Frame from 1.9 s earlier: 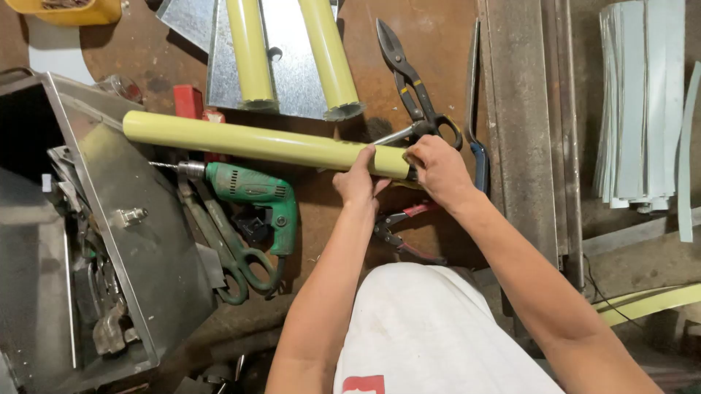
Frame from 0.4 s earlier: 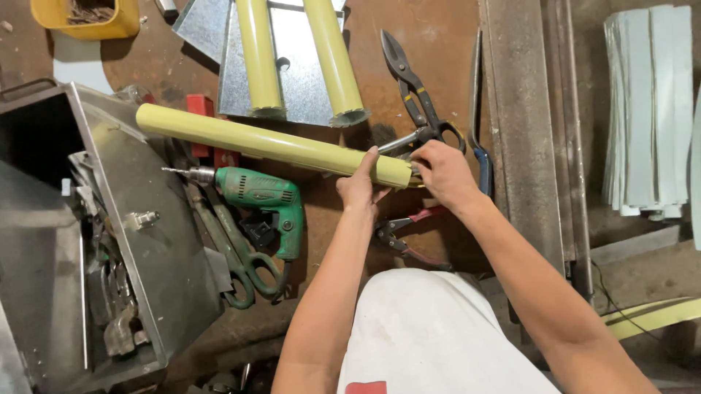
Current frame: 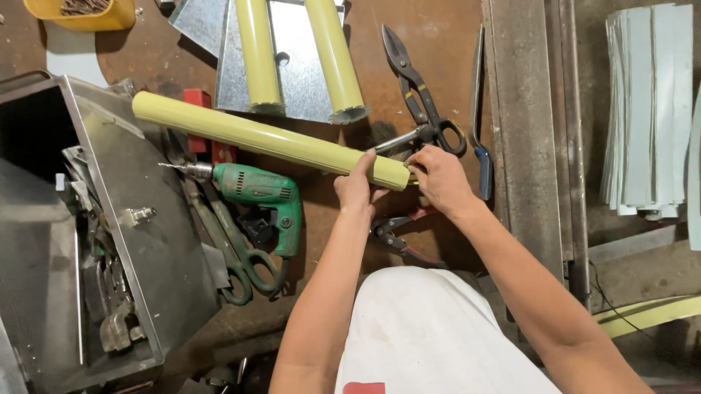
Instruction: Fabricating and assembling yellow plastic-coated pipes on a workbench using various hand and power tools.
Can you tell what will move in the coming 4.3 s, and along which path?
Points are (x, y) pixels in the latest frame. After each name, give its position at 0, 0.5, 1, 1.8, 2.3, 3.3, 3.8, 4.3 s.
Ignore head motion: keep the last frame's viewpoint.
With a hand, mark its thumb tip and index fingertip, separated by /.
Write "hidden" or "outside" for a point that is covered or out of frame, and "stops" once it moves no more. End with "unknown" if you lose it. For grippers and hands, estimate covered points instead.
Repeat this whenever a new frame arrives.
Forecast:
yellow coated pipe: (272, 140) (256, 145) (279, 120) (309, 110) (317, 115) (296, 64) (304, 63) (305, 63)
red and black aviation snips: (399, 235) (399, 235) (399, 235) (401, 242) (440, 227) (398, 223) stops
small notched metal gauge: (412, 171) (395, 208) (372, 220) stops
left hand: (370, 151)/(368, 158) (341, 178)/(323, 180) (330, 169)/(324, 166) (337, 159)/(345, 163) (328, 151)/(344, 160) (287, 95)/(300, 74) (293, 92)/(301, 70) (297, 90)/(308, 68)
right hand: (411, 169)/(410, 163) (399, 208)/(398, 200) (418, 196)/(416, 165) (404, 268)/(404, 212) (441, 247)/(445, 216) (395, 249)/(387, 224) (393, 245)/(391, 227) (397, 244)/(402, 238)

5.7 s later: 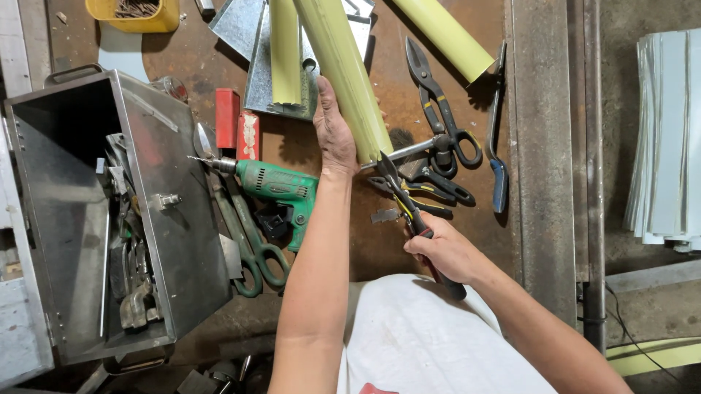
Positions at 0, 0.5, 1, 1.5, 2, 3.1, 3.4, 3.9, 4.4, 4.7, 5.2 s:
left hand: (318, 81)/(357, 81) (318, 81)/(358, 82) (322, 89)/(345, 74) (324, 82)/(348, 72) (325, 83)/(351, 74) (322, 80)/(367, 84) (322, 80)/(370, 86) stops
right hand: (407, 245)/(413, 239) (411, 244)/(416, 240) (412, 252)/(414, 239) (412, 245)/(416, 237) (414, 243)/(421, 238) (416, 246)/(421, 241) (416, 245)/(422, 239) (422, 244)/(428, 241) (419, 249)/(421, 239) (419, 246)/(420, 238) (424, 245)/(430, 240)

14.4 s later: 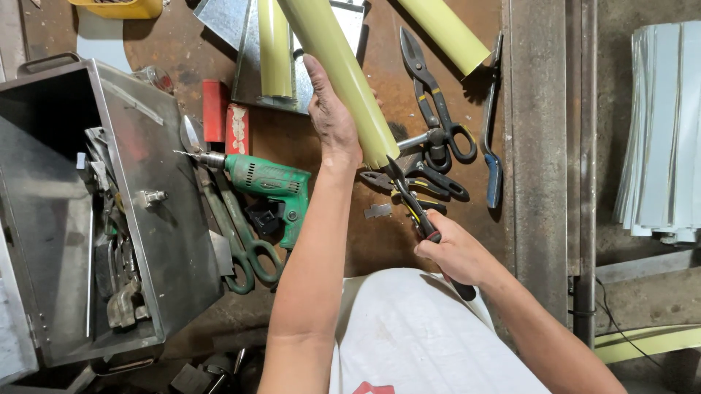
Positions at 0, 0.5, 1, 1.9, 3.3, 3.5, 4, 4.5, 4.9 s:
yellow coated pipe: (336, 68) (339, 68) (336, 66) (336, 63) (336, 69) (337, 69) (305, 69) (279, 60) (287, 64)
left hand: (303, 62)/(361, 79) (308, 64)/(362, 75) (306, 55)/(355, 73) (303, 58)/(359, 77) (310, 61)/(359, 78) (310, 61)/(359, 78) (274, 70)/(333, 82) (261, 74)/(314, 86) (298, 80)/(329, 92)
right hand: (418, 247)/(420, 234) (423, 246)/(429, 241) (421, 253)/(421, 241) (417, 248)/(419, 233) (419, 245)/(424, 237) (418, 245)/(424, 237) (432, 258)/(435, 223) (413, 255)/(430, 212) (407, 206)/(415, 175)

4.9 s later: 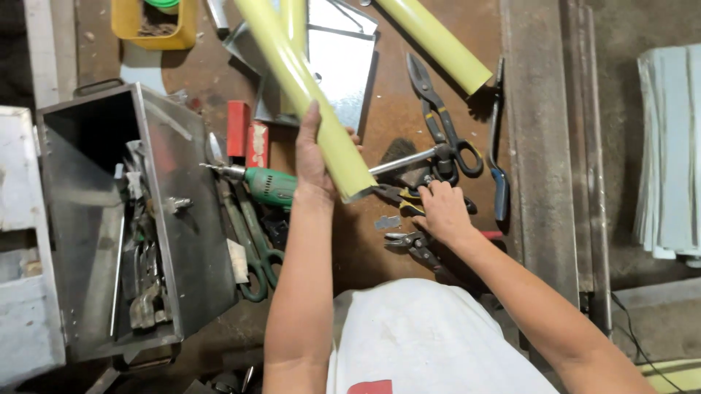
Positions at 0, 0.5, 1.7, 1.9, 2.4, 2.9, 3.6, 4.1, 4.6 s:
yellow coated pipe: (301, 90) (305, 104) (286, 106) (287, 106) (281, 98) (274, 107) (285, 105) stops
yellow and black pliers: (410, 200) (424, 205) (403, 229) (403, 229) (404, 229) (411, 229) (414, 232) stops
left hand: (311, 104)/(338, 114) (328, 128)/(343, 138) (326, 110)/(310, 111) (329, 111)/(306, 112) (334, 124)/(311, 121) (305, 117)/(320, 121) (310, 105)/(304, 106) (311, 110)/(309, 109) (303, 104)/(299, 102)
right hand: (414, 221)/(421, 191) (428, 219)/(432, 213) (409, 252)/(420, 252) (407, 248)/(422, 250) (412, 248)/(427, 248) (416, 246)/(431, 252) (424, 254)/(435, 258) stops

